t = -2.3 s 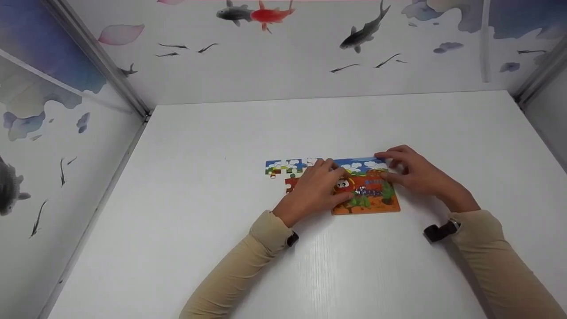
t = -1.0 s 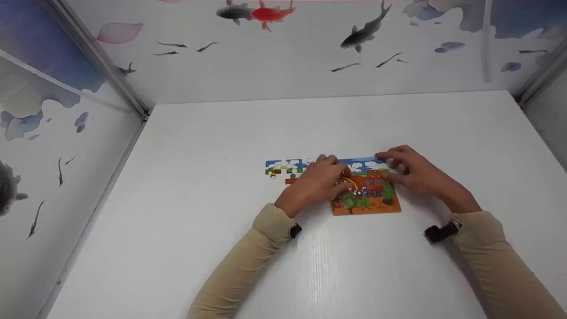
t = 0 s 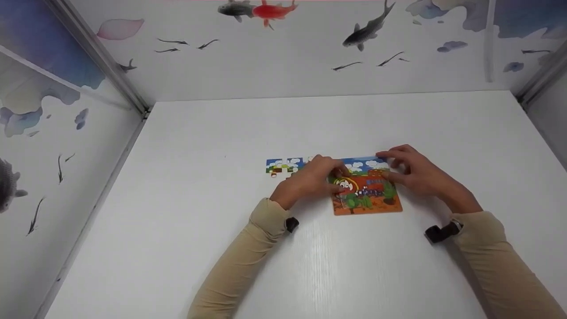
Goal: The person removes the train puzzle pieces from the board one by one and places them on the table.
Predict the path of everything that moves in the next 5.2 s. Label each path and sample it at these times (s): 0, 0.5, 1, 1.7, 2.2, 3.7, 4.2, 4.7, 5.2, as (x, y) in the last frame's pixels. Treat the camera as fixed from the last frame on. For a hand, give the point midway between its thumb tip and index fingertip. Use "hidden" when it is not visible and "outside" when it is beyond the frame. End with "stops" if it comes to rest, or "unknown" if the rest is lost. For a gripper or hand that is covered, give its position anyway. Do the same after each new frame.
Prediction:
puzzle piece with train face: (346, 184) (346, 186) (346, 185) (345, 178) (345, 172) (304, 164) (295, 173) (289, 175) (277, 180)
left hand: (350, 183) (352, 184) (351, 187) (349, 171) (347, 167) (307, 163) (297, 170) (293, 171) (282, 177)

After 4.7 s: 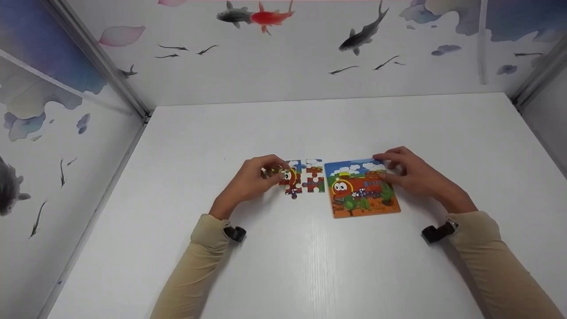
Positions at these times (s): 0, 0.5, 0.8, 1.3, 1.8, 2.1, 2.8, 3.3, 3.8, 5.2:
puzzle piece with train face: (287, 176) (275, 182) (273, 184) stops
left hand: (291, 173) (280, 179) (276, 183) (273, 187) (275, 182) (289, 182) (323, 194) (349, 196) (373, 200) (392, 203)

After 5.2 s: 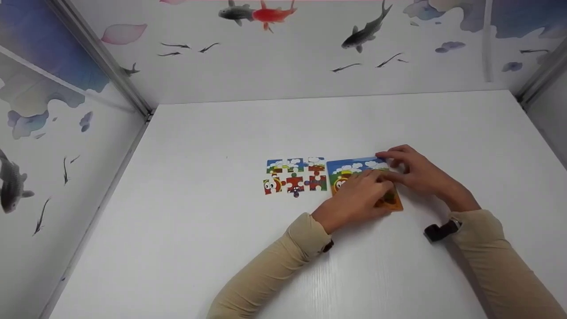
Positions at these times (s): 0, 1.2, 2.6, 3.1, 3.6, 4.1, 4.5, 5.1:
corner puzzle piece with cactus base and rock: (390, 200) (380, 194) (352, 185) (335, 186) (319, 194) (318, 199) stops
left hand: (394, 201) (392, 191) (358, 187) (341, 187) (327, 194) (327, 202) stops

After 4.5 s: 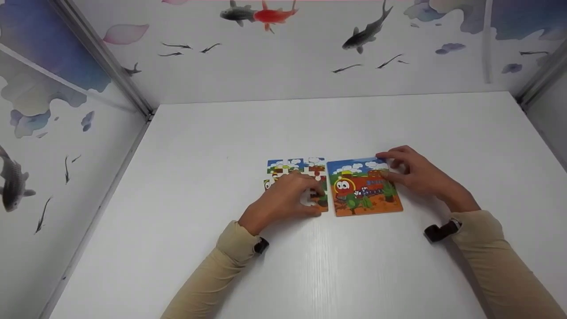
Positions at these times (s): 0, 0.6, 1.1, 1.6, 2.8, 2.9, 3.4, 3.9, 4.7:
left hand: (326, 205) (326, 207) (335, 205) (345, 206) (374, 199) (374, 198) (376, 198) stops

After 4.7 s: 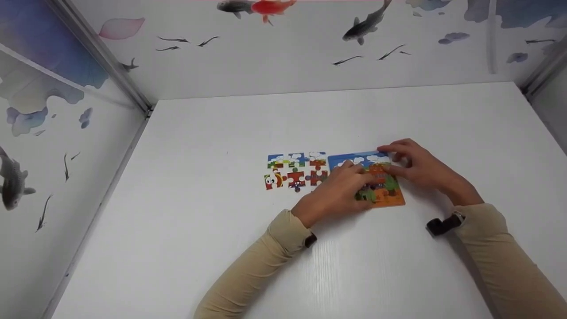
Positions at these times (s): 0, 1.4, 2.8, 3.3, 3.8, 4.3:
edge puzzle piece with sand and greenery: (370, 195) (366, 165) (313, 174) (308, 187) (298, 199) (295, 201)
left hand: (380, 194) (366, 168) (320, 178) (309, 191) (301, 202) (299, 204)

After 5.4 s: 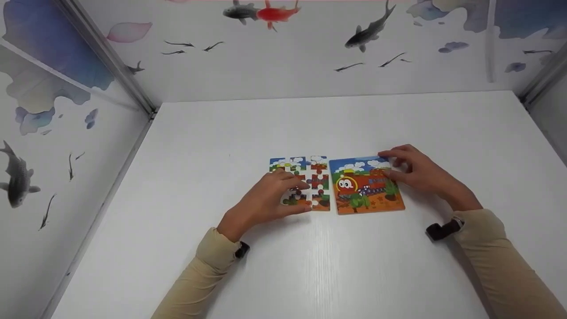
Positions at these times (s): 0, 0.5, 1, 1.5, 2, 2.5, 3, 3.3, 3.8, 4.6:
corner puzzle piece with green cactus and track: (348, 203) (348, 203) (348, 203) (348, 203) (348, 203) (348, 201) (348, 201) (348, 201) (348, 198) (348, 184)
left hand: (313, 200) (323, 198) (341, 199) (356, 200) (356, 200) (357, 198) (358, 197) (357, 197) (356, 198) (352, 184)

